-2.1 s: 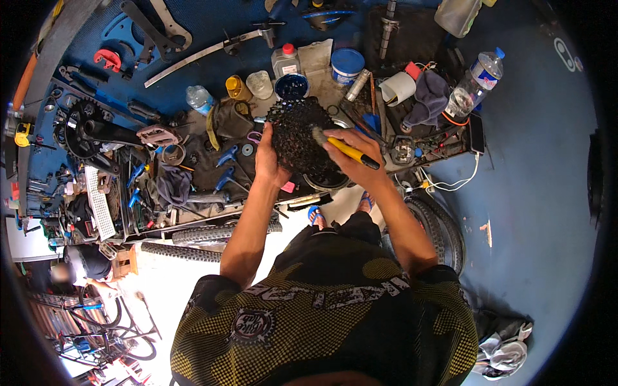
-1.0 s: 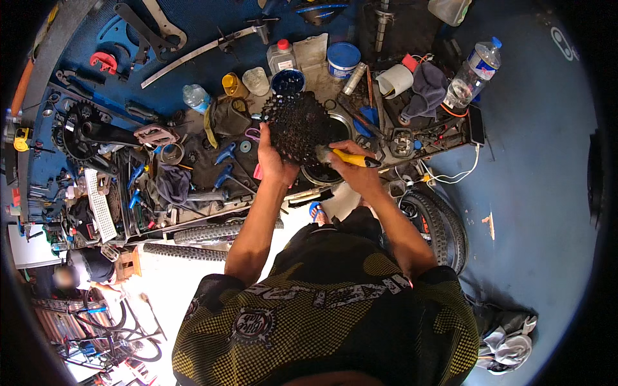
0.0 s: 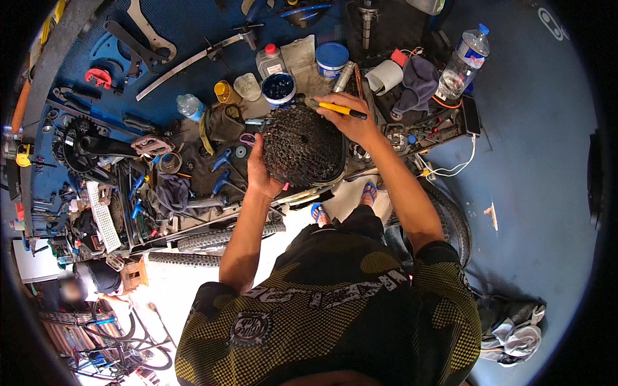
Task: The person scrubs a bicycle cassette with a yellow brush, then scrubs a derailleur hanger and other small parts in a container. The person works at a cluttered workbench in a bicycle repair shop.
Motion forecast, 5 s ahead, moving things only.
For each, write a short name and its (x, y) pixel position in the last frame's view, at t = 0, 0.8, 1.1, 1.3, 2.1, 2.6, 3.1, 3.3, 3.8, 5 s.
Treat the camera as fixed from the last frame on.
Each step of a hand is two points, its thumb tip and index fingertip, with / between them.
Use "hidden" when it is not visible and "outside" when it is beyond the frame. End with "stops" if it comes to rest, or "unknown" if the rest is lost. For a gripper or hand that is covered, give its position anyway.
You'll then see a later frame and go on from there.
black bicycle cassette: (300, 146) (296, 138) (294, 146) (297, 146) (286, 132) (294, 122) (302, 123) (298, 120) (296, 118) (295, 127)
yellow-handled brush: (335, 108) (339, 139) (346, 112) (335, 112) (340, 141) (313, 138) (327, 124) (326, 146) (331, 157) (328, 149)
left hand: (257, 133)/(280, 127) (255, 132)/(278, 124) (251, 139)/(275, 129) (253, 138)/(276, 129) (246, 132)/(273, 121) (260, 125)/(282, 115) (267, 120)/(292, 114) (265, 119)/(290, 111) stops
right hand: (322, 113)/(322, 101) (321, 145)/(320, 137) (331, 118)/(329, 110) (323, 117)/(322, 108) (338, 143)/(338, 133) (299, 139)/(298, 129) (307, 124)/(310, 118) (311, 147)/(311, 140) (316, 155)/(318, 152) (311, 151)/(311, 142)

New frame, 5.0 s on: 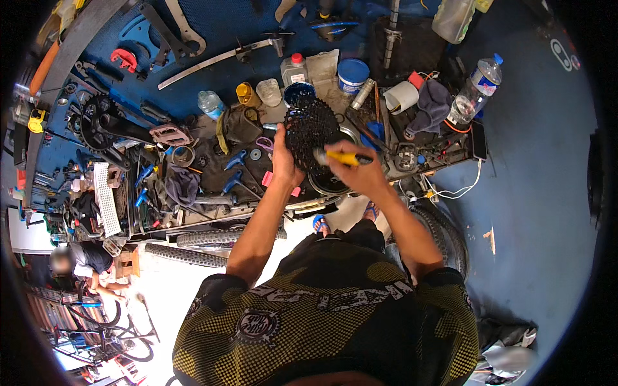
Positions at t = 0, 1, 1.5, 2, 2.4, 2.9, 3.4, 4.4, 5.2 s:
black bicycle cassette: (312, 133) (311, 125) (309, 127) (304, 134) (305, 144) (320, 145) (323, 145) (322, 125) (324, 123)
yellow-handled brush: (343, 157) (339, 150) (324, 164) (361, 148) (369, 123) (351, 113) (343, 124) (347, 162) (364, 156)
left hand: (280, 123)/(304, 120) (279, 118)/(304, 114) (271, 120)/(299, 115) (257, 120)/(292, 115) (251, 122)/(293, 122) (280, 116)/(311, 123) (290, 116)/(310, 122) (293, 101)/(317, 109) (298, 102)/(314, 105)
right hand: (327, 157)/(328, 149) (324, 152)/(324, 143) (310, 166)/(310, 157) (354, 150)/(356, 144) (353, 128)/(354, 121) (334, 115)/(336, 109) (328, 128)/(329, 119) (334, 162)/(336, 154) (354, 154)/(350, 149)

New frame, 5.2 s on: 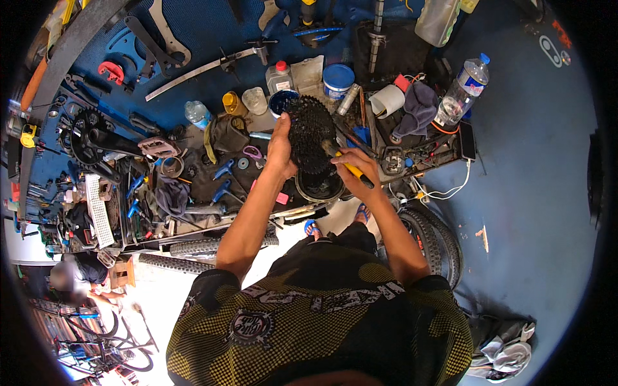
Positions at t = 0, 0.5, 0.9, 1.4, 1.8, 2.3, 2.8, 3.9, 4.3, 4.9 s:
black bicycle cassette: (310, 133) (307, 137) (313, 141) (307, 139) (313, 136) (314, 134) (292, 134) (307, 151) (311, 156) (313, 159)
yellow-handled brush: (350, 165) (367, 162) (364, 142) (346, 168) (355, 141) (362, 148) (360, 134) (345, 121) (339, 119) (334, 123)
left hand: (283, 114)/(299, 116) (271, 119)/(296, 118) (278, 122)/(301, 122) (286, 122)/(288, 120) (297, 128)/(302, 123) (295, 130)/(301, 121) (267, 124)/(267, 122) (279, 135)/(286, 133) (281, 134)/(300, 138) (286, 134)/(304, 139)
right hand: (340, 164)/(336, 159) (353, 160)/(353, 154) (348, 142)/(351, 134) (353, 172)/(335, 163) (340, 143)/(341, 136) (356, 142)/(351, 139) (350, 138)/(351, 130) (331, 127)/(332, 117) (325, 126)/(324, 120) (319, 128)/(320, 121)

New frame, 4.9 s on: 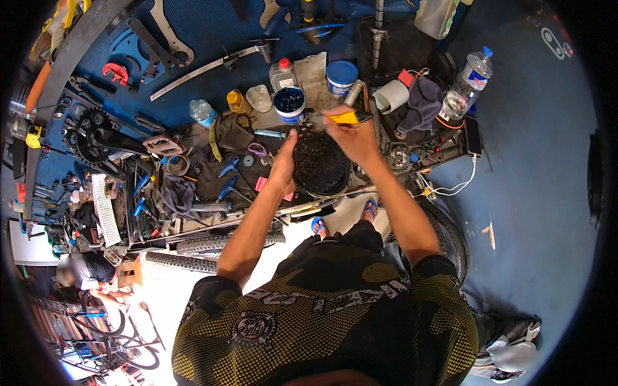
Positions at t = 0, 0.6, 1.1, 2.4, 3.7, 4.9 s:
black bicycle cassette: (320, 154) (306, 131) (304, 130) (228, 114) (205, 95) (236, 115)
yellow-handled brush: (340, 118) (354, 166) (382, 168) (384, 161) (251, 140) (324, 182)
olive-gray rag: (233, 133) (233, 133) (233, 133) (233, 133) (233, 129) (274, 174)
left hand: (292, 130)/(311, 135) (267, 121)/(292, 116) (262, 123)/(284, 115) (226, 113)/(238, 94) (200, 95)/(205, 71) (228, 104)/(239, 88)
right hand: (325, 123)/(326, 116) (341, 166)/(343, 160) (371, 167)/(373, 160) (372, 163)/(374, 156) (251, 143)/(236, 135) (326, 184)/(301, 166)

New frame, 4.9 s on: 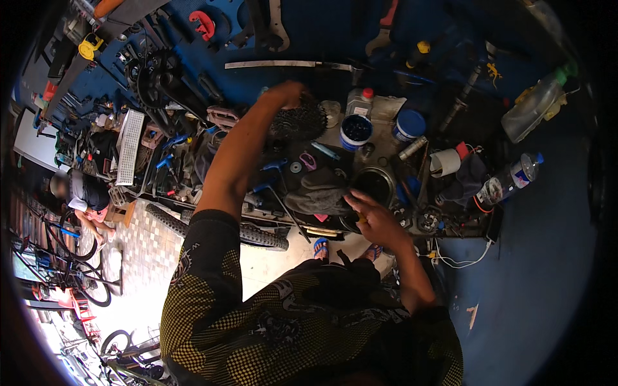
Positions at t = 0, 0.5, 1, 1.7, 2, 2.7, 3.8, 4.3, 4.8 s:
black bicycle cassette: (295, 118) (293, 117) (299, 118) (316, 108) stops
yellow-handled brush: (361, 218) (362, 223) (362, 222) (362, 224) (361, 220) (374, 194) (390, 206) (374, 196) (365, 197)
olive-gray rag: (317, 192) (319, 195) (321, 194) (322, 194) (323, 194) (319, 168) (238, 170) (233, 180) (233, 180)
left hand: (294, 105)/(310, 94) (287, 98)/(300, 87) (301, 98)/(307, 94) (314, 89)/(316, 83) (311, 89)/(306, 77) (305, 159)/(309, 149) (240, 172)/(229, 153) (187, 168)/(180, 162) (313, 219)/(314, 202)
right hand: (361, 221)/(347, 196) (361, 225)/(348, 200) (363, 223)/(348, 200) (362, 225)/(347, 199) (360, 221)/(347, 195) (371, 198)/(358, 175) (389, 193)/(387, 191) (378, 220)/(370, 197) (380, 213)/(374, 192)

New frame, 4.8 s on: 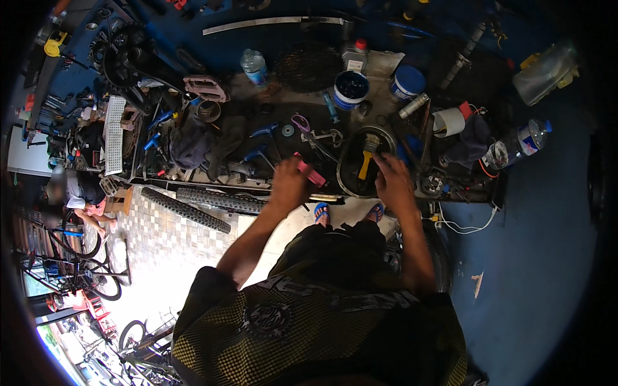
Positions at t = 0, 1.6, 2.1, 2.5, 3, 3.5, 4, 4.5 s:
pink plastic brush: (311, 172) (266, 154) (275, 146) (274, 144) (248, 146) (233, 148) stops
long blue T-handle hex wrench: (261, 157) (243, 150) (448, 62) (455, 12) (439, 21) hidden hidden hidden
short blue T-handle hex wrench: (265, 131) (265, 131) (265, 131) (265, 131) (265, 131) (264, 132) (282, 138) (292, 132)
left hand: (311, 185)/(311, 166) (255, 149)/(255, 164) (267, 136)/(262, 133) (277, 146)/(264, 136) (241, 142)/(235, 141) (281, 143)/(272, 146) (294, 141)/(297, 137) (290, 146)/(292, 139)
right hand: (382, 176)/(376, 154) (267, 180)/(274, 176) (415, 57)/(412, 56) (434, 15)/(432, 9) (418, 30)/(425, 34) (348, 109)/(355, 110) (302, 128)/(293, 127) (305, 118)/(297, 113)

